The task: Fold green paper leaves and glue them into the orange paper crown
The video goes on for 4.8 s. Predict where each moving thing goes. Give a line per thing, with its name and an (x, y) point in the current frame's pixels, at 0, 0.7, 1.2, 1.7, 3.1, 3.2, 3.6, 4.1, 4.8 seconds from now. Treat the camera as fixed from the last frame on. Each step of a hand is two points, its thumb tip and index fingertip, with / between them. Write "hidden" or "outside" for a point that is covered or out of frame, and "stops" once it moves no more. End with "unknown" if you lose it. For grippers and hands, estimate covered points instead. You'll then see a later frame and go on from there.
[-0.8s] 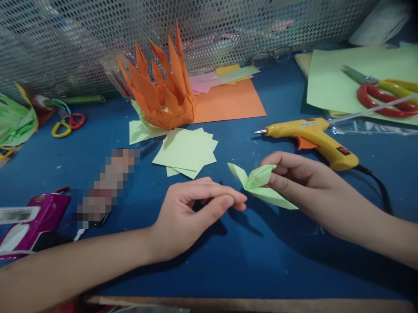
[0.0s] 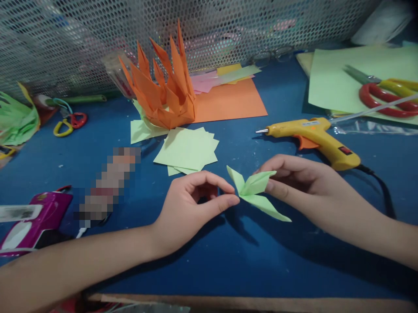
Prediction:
folded green paper leaves: (251, 191) (256, 181) (246, 171) stops
left hand: (241, 200)/(232, 197) (245, 202)/(240, 205) (268, 246)/(251, 251) (264, 242)/(250, 242) (260, 239)/(244, 231) (260, 242)/(244, 230) (263, 244)/(247, 233) (262, 241)/(247, 233) (261, 240)/(246, 232)
right hand: (254, 185)/(256, 184) (262, 175)/(262, 178) (258, 229)/(252, 229) (257, 246)/(260, 247) (267, 239)/(280, 248) (265, 238)/(275, 242) (259, 230)/(259, 235) (262, 232)/(269, 242) (264, 240)/(268, 249)

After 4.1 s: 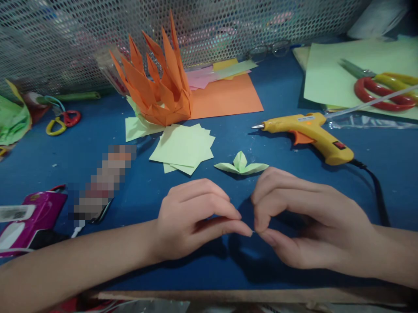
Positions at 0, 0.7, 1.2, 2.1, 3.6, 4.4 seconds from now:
folded green paper leaves: (241, 167) (241, 167) (241, 167) hidden (233, 186) (237, 197)
left hand: (255, 235)/(240, 228) (254, 234)/(239, 226) (252, 229)/(238, 224) (224, 185)/(230, 201) (231, 189)/(231, 168) (243, 209)/(239, 194)
right hand: (255, 226)/(261, 236) (257, 234)/(260, 243) (257, 241)/(263, 247) outside/(270, 291) (250, 198)/(254, 200) (256, 198)/(251, 195)

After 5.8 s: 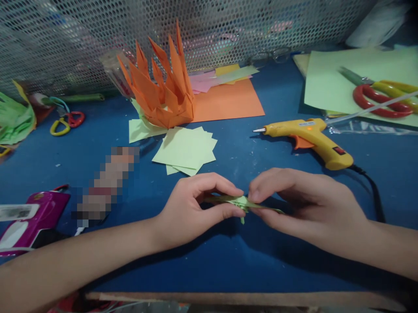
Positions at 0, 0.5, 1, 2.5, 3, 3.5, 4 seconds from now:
folded green paper leaves: (240, 203) (242, 199) (248, 202) (239, 195) (238, 191) (250, 197) (240, 182)
left hand: (248, 214)/(242, 205) (246, 209)/(241, 198) (243, 210)/(242, 206) (231, 203)/(239, 210) (236, 203)/(235, 206) (241, 204)/(237, 208) (230, 182)/(238, 177)
right hand: (255, 210)/(255, 206) (250, 206)/(250, 196) (259, 198)/(253, 210) (245, 208)/(250, 206) (246, 202)/(247, 204) (252, 186)/(243, 178) (247, 193)/(246, 187)

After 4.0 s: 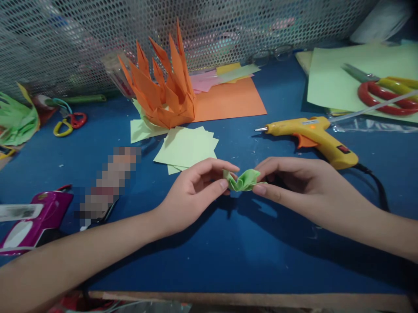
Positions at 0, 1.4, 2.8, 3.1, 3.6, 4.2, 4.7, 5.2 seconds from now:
folded green paper leaves: (242, 182) (242, 194) (244, 202) (240, 202) (241, 202) (244, 200) (239, 193) (238, 171)
left hand: (232, 181)/(240, 177) (248, 200)/(243, 197) (246, 213)/(245, 204) (246, 210)/(247, 205) (249, 212)/(248, 203) (249, 207)/(243, 183) (246, 200)/(237, 177) (232, 173)/(225, 166)
right hand: (249, 193)/(248, 187) (251, 195)/(247, 185) (253, 204)/(246, 197) (259, 207)/(252, 214) (247, 210)/(247, 203) (250, 209)/(244, 195) (247, 206)/(243, 188) (253, 182)/(249, 175)

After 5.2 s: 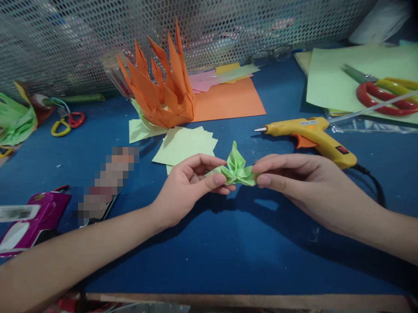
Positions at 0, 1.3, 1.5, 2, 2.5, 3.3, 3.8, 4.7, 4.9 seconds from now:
folded green paper leaves: (236, 172) (241, 168) (242, 170) (239, 167) (236, 166) (239, 167) (242, 175) (242, 190) (241, 189)
left hand: (231, 174)/(224, 166) (235, 187)/(220, 182) (234, 184)/(216, 184) (233, 180)/(223, 173) (227, 178)/(217, 178) (225, 173)/(216, 178) (224, 168)/(222, 170) (215, 184)/(224, 189) (222, 195)/(231, 184)
right hand: (252, 183)/(248, 176) (268, 172)/(265, 175) (264, 178)/(270, 181) (261, 175)/(261, 173) (254, 177)/(262, 181) (261, 176)/(265, 180) (257, 182)/(252, 164) (263, 186)/(261, 186) (262, 187)/(262, 189)

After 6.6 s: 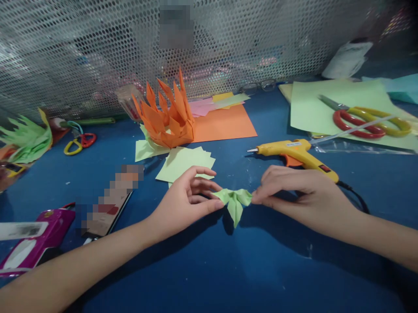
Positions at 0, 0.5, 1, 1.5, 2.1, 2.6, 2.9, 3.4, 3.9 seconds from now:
folded green paper leaves: (234, 202) (226, 194) (218, 186) (214, 185) (212, 184) (211, 184) stops
yellow hot glue gun: (295, 151) (295, 151) (295, 151) (289, 141) (282, 163) (286, 169) (293, 173) (307, 178) (309, 181)
left hand: (227, 205)/(214, 179) (233, 217)/(225, 185) (229, 207)/(221, 181) (227, 205)/(218, 176) (226, 203)/(211, 177) stops
right hand: (256, 198)/(254, 206) (265, 175)/(274, 178) (286, 160)/(325, 169) (286, 147)/(286, 153) (264, 169)/(274, 169) (273, 185)/(302, 191) (281, 182)/(310, 194) (281, 187)/(301, 191) (278, 183)/(282, 173)

